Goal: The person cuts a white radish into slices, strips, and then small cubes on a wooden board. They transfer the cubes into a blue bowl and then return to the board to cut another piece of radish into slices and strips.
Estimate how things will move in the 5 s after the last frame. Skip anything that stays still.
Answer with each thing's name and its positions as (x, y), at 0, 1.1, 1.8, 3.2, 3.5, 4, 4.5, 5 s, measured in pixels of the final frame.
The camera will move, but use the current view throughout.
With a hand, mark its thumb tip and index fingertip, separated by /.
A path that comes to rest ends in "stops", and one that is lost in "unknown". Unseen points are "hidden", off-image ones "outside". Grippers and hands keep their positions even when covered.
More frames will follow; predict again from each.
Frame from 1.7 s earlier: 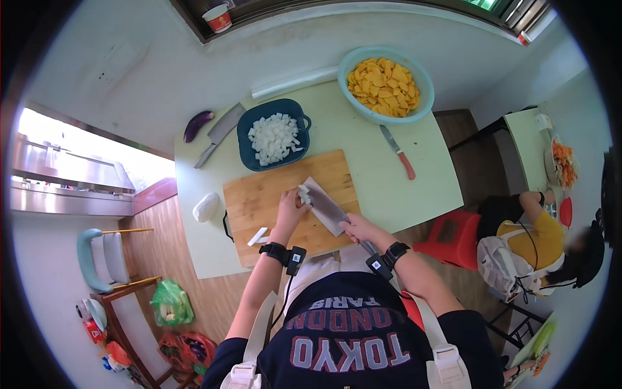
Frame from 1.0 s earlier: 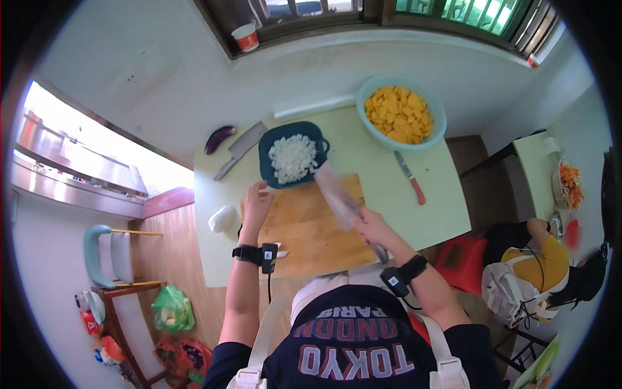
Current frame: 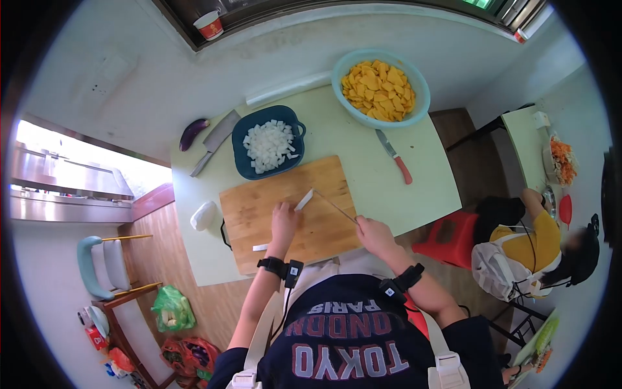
steel cleaver: (336, 207) (320, 203) (316, 210) (311, 204) (311, 218) (311, 219) (308, 218) (323, 208)
white radish strip: (260, 247) (260, 247) (260, 247) (260, 247) (260, 247) (260, 247) (264, 246) (289, 219)
left hand: (296, 210)/(293, 205) (301, 212)/(305, 202) (304, 209)/(304, 202) (294, 212)/(293, 211) (296, 214)/(295, 212) (297, 212)/(295, 211) (260, 239)/(259, 232) (289, 226)/(286, 219)
right hand: (358, 227)/(360, 224) (346, 225)/(347, 221) (344, 234)/(344, 228) (334, 222)/(336, 219) (338, 237)/(340, 235) (339, 241)/(340, 236) (332, 234)/(336, 231) (344, 227)/(349, 226)

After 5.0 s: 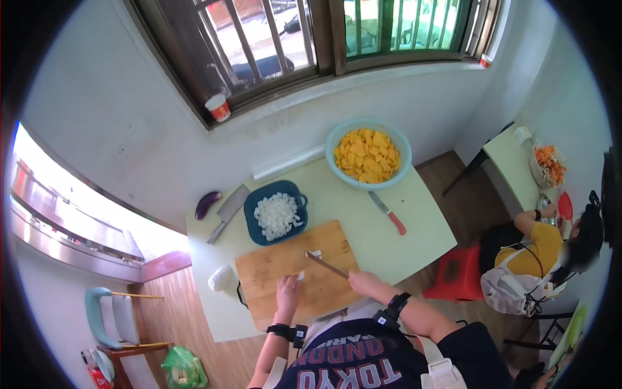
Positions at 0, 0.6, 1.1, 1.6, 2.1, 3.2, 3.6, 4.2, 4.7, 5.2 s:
steel cleaver: (328, 265) (329, 267) (328, 267) (328, 269) (313, 271) (309, 266) (312, 277) (328, 260) (335, 260) (328, 267)
white radish strip: (299, 277) (305, 269) (308, 267) (307, 266) (308, 264) (306, 268) (307, 266) hidden hidden hidden
left hand: (299, 283)/(297, 277) (305, 278)/(301, 273) (305, 276)/(301, 274) (301, 274)/(299, 274) (306, 271)/(304, 266) (297, 277)/(297, 276) (303, 276)/(301, 272) (304, 270)/(298, 265) (319, 269)/(310, 252) (316, 270)/(305, 253)
right hand: (349, 280)/(353, 278) (348, 282)/(353, 281) (348, 282)/(351, 281) (349, 285)/(352, 281) (339, 291)/(339, 287) (332, 279)/(334, 278) (339, 292)/(339, 288) (347, 276)/(351, 280) (347, 273)/(349, 279) (339, 278)/(343, 283)

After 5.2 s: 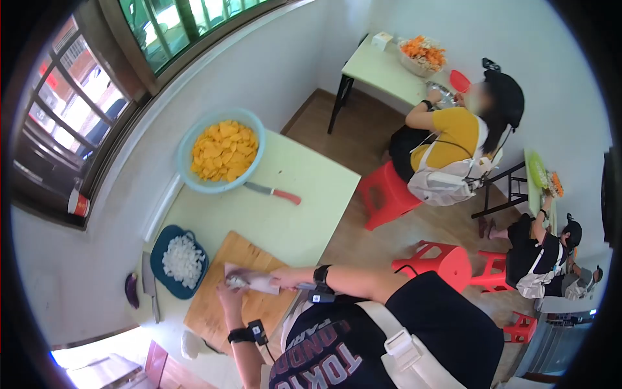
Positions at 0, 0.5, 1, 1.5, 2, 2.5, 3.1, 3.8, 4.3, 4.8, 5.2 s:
steel cleaver: (253, 279) (231, 270) (209, 257) (247, 266) (252, 274) (252, 274) (244, 270) stops
large white radish chunk: (191, 344) (191, 344) (191, 344) (189, 343) (194, 331) (233, 298) (244, 303) (244, 301) (249, 294) (255, 290) (257, 289)
bunch of white radish cubes: (236, 282) (209, 272) hidden hidden hidden hidden hidden hidden hidden hidden hidden
left hand: (246, 287)/(227, 278) (218, 274)/(200, 268) (180, 267)/(170, 270) (191, 346)/(174, 345) (189, 332)/(196, 335) (231, 307)/(234, 303) (238, 318)/(241, 310) (237, 318)/(236, 305) (240, 308)/(242, 298) (246, 301)/(249, 292) (246, 298)/(251, 292)
right hand: (269, 282)/(276, 283) (251, 279)/(257, 281) (226, 270)/(230, 272) (276, 270)/(270, 261) (279, 275)/(273, 268) (275, 278)/(275, 272) (271, 274)/(265, 267) (262, 294)/(252, 296) (295, 272)/(294, 273) (352, 253)/(352, 255) (361, 252)/(358, 254)

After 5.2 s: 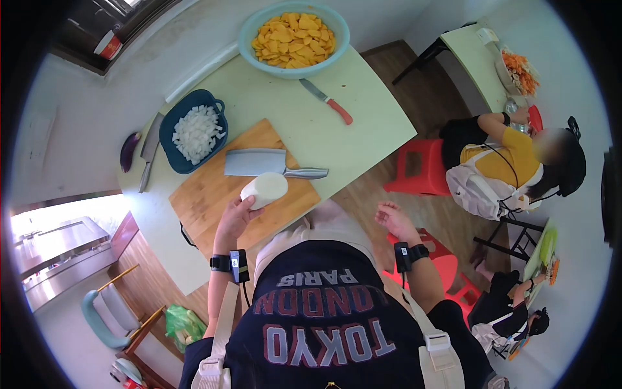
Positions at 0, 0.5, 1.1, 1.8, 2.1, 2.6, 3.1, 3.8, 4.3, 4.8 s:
steel cleaver: (256, 162) (256, 162) (256, 162) (257, 164) (267, 177) (231, 199) (226, 197) (217, 190) (225, 189) (267, 184)
large white radish chunk: (263, 191) (262, 191) (249, 199) (233, 194) (232, 194) (231, 194) (231, 194) (231, 195) (229, 197) (229, 191)
left hand: (251, 196)/(257, 191) (248, 196)/(255, 191) (230, 196)/(244, 203) (227, 199)/(218, 197) (226, 198)/(223, 199) (226, 196)/(224, 198) (225, 196)/(223, 198) (226, 197)/(225, 199) (226, 195)/(222, 198) (237, 198)/(215, 191)
right hand: (383, 205)/(380, 205) (383, 213)/(385, 207) (363, 191)/(365, 184) (291, 177)/(287, 165) (284, 195)/(288, 189) (273, 214)/(272, 207) (267, 211)/(268, 205) (252, 203)/(253, 196) (258, 199)/(258, 195) (300, 196)/(306, 192)

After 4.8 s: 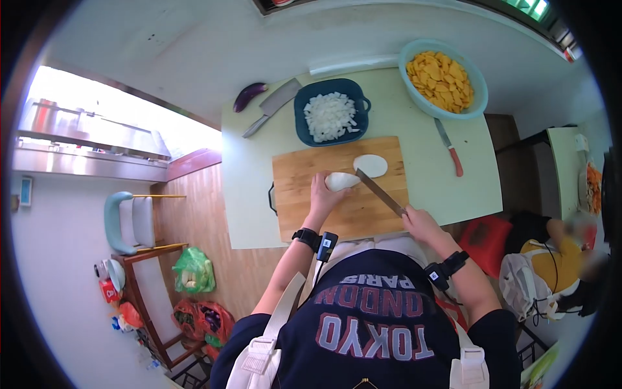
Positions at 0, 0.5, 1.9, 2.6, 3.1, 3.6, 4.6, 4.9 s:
steel cleaver: (380, 193) (391, 191) hidden (393, 177) (364, 172) (365, 162) (361, 156) (361, 156)
dark blue square bowl: (331, 112) (331, 112) (346, 93) (333, 113) (333, 113) (333, 110) (571, 162) (595, 193)
large white radish chunk: (341, 181) (260, 176) stops
oval white radish slice: (370, 165) (370, 165) (370, 165) (370, 165) (357, 178) (349, 178) stops
left hand: (348, 191)/(329, 174) (258, 170)/(258, 186) (361, 128)/(358, 122) (317, 155)/(313, 138) (356, 196)/(350, 177) (312, 139)/(310, 135) (469, 105)/(459, 96) (504, 118)/(496, 110)

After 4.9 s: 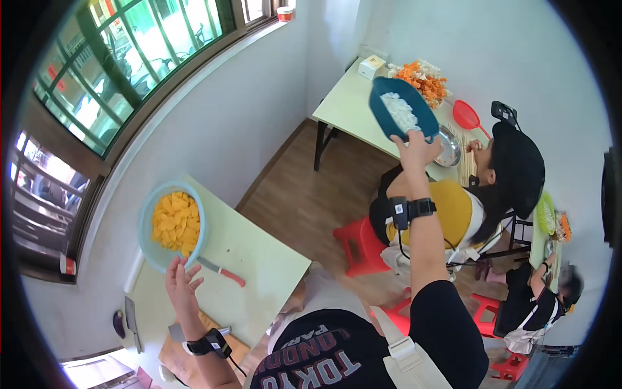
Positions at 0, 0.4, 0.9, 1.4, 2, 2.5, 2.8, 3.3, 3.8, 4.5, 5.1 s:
steel cleaver: (181, 333) (181, 333) (181, 333) (181, 333) (181, 333) (181, 333) (181, 333) (184, 333) (191, 344) (180, 354) (175, 346)
dark blue square bowl: (402, 112) (432, 112) (445, 124) (450, 121) (436, 96) (263, 167) (164, 311) (145, 314) stops
left hand: (178, 265)/(178, 256) (199, 238)/(198, 232) (224, 221)/(223, 219) (227, 227)/(225, 226) (217, 255)/(216, 252) (196, 301)/(193, 291) (166, 338)/(163, 328) (148, 336)/(154, 333) (198, 355)/(187, 354) (183, 352)/(179, 349) (184, 351)/(182, 349)
right hand: (394, 137)/(407, 139) (429, 122)/(434, 128) (444, 128)/(440, 131) (456, 137)/(448, 134) (424, 107)/(430, 116) (295, 217)/(296, 209) (201, 329)/(189, 328) (213, 338)/(204, 331) (209, 352)/(207, 346) (204, 357)/(201, 351) (195, 348)/(194, 344)

